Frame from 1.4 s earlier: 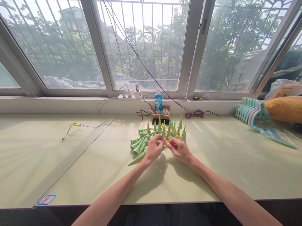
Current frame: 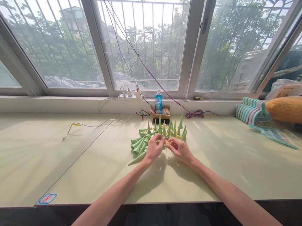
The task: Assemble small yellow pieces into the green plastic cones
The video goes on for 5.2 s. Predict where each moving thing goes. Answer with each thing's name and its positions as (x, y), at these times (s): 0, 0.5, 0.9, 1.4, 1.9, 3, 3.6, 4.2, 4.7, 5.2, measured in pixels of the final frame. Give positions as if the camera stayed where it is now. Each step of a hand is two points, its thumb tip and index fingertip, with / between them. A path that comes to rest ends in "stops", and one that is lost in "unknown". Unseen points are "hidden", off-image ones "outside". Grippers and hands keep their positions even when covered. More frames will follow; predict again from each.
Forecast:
small yellow piece: (167, 143) (167, 144) (167, 144) (167, 145) (167, 145) (167, 146) (167, 149) stops
right hand: (167, 145)/(168, 145) (167, 145)/(168, 147) (168, 146)/(170, 149) (168, 146)/(171, 150) (168, 146)/(172, 151) (168, 147)/(168, 146) (167, 149)/(169, 150) (167, 151)/(168, 151) (166, 148)/(171, 151) (167, 149)/(174, 154)

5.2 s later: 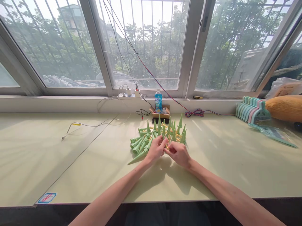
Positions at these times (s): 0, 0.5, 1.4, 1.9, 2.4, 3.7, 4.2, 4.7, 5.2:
green plastic cone: hidden hidden hidden hidden (163, 145) (167, 144) (167, 144) (169, 143) hidden
left hand: (170, 139)/(164, 144) (169, 139)/(163, 145) (168, 138)/(164, 145) (167, 138)/(163, 145) (166, 136)/(161, 143) (168, 150)/(170, 144) (167, 151)/(171, 146) (171, 149)/(172, 144) (164, 143)/(166, 138)
right hand: (166, 148)/(173, 153) (166, 148)/(173, 153) (167, 148)/(172, 153) (167, 149)/(171, 153) (166, 147)/(168, 146) (177, 144)/(175, 144) (176, 144)/(175, 146) (176, 136)/(175, 136) (170, 142)/(168, 143)

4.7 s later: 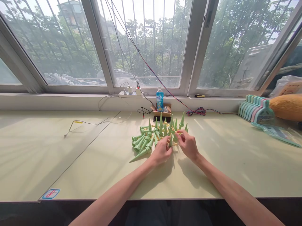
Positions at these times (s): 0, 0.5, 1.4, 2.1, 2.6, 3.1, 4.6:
left hand: (172, 148)/(173, 142) (165, 142)/(167, 137) (166, 148)/(171, 140) (164, 144)/(169, 138) (162, 141)/(161, 140) (160, 142)/(161, 141) (167, 139)/(166, 135)
right hand: (177, 134)/(176, 135) (172, 141)/(170, 141) (173, 147)/(170, 149) (174, 144)/(174, 147) (173, 144)/(173, 146) (170, 146)/(168, 145) (172, 138)/(169, 144)

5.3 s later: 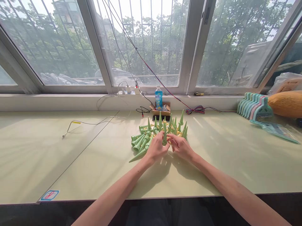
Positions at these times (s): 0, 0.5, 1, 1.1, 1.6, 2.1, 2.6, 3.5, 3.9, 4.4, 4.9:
left hand: (167, 142)/(165, 141) (167, 142)/(163, 143) (166, 137)/(161, 144) (166, 137)/(161, 144) (164, 141)/(163, 144) (164, 143)/(162, 146) (166, 146)/(168, 148) (166, 145)/(166, 149) (166, 145)/(164, 150) (167, 142)/(164, 149) (168, 140)/(163, 147)
right hand: (171, 141)/(166, 137) (172, 143)/(166, 137) (171, 145)/(165, 138) (171, 145)/(165, 139) (171, 144)/(165, 137) (170, 143)/(165, 141) (170, 143)/(165, 143) (169, 143)/(166, 142) (169, 143)/(165, 139) (170, 139)/(167, 134) (170, 139)/(169, 137)

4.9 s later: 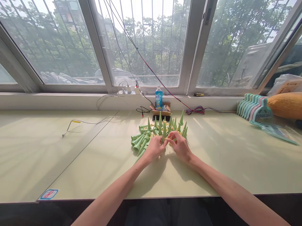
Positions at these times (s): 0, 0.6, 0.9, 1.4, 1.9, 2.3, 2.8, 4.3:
left hand: (168, 140)/(163, 147) (167, 141)/(167, 144) (168, 138)/(166, 144) (164, 143)/(167, 143) (166, 139)/(164, 144) (167, 135)/(162, 141) (167, 135)/(161, 140) (169, 134)/(165, 138)

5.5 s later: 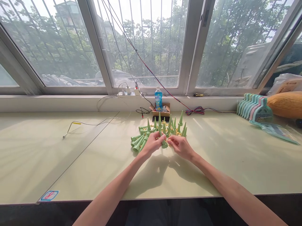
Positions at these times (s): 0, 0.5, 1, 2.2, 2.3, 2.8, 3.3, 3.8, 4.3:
green plastic cone: (164, 144) (165, 144) (166, 137) (167, 144) (167, 144) (166, 137) (166, 138) (168, 141) (169, 132)
left hand: (169, 134)/(164, 139) (168, 136)/(166, 141) (161, 129)/(163, 136) (169, 138)/(168, 135) (169, 138)/(168, 134) (161, 128)/(165, 147) (165, 130)/(169, 147) (170, 136)/(168, 143) (170, 138)/(170, 137)
right hand: (168, 141)/(168, 144) (169, 141)/(173, 148) (170, 137)/(175, 145) (172, 135)/(176, 145) (172, 135)/(176, 145) (172, 136)/(174, 142) (172, 137)/(173, 143) (173, 136)/(178, 144) (173, 134)/(178, 143)

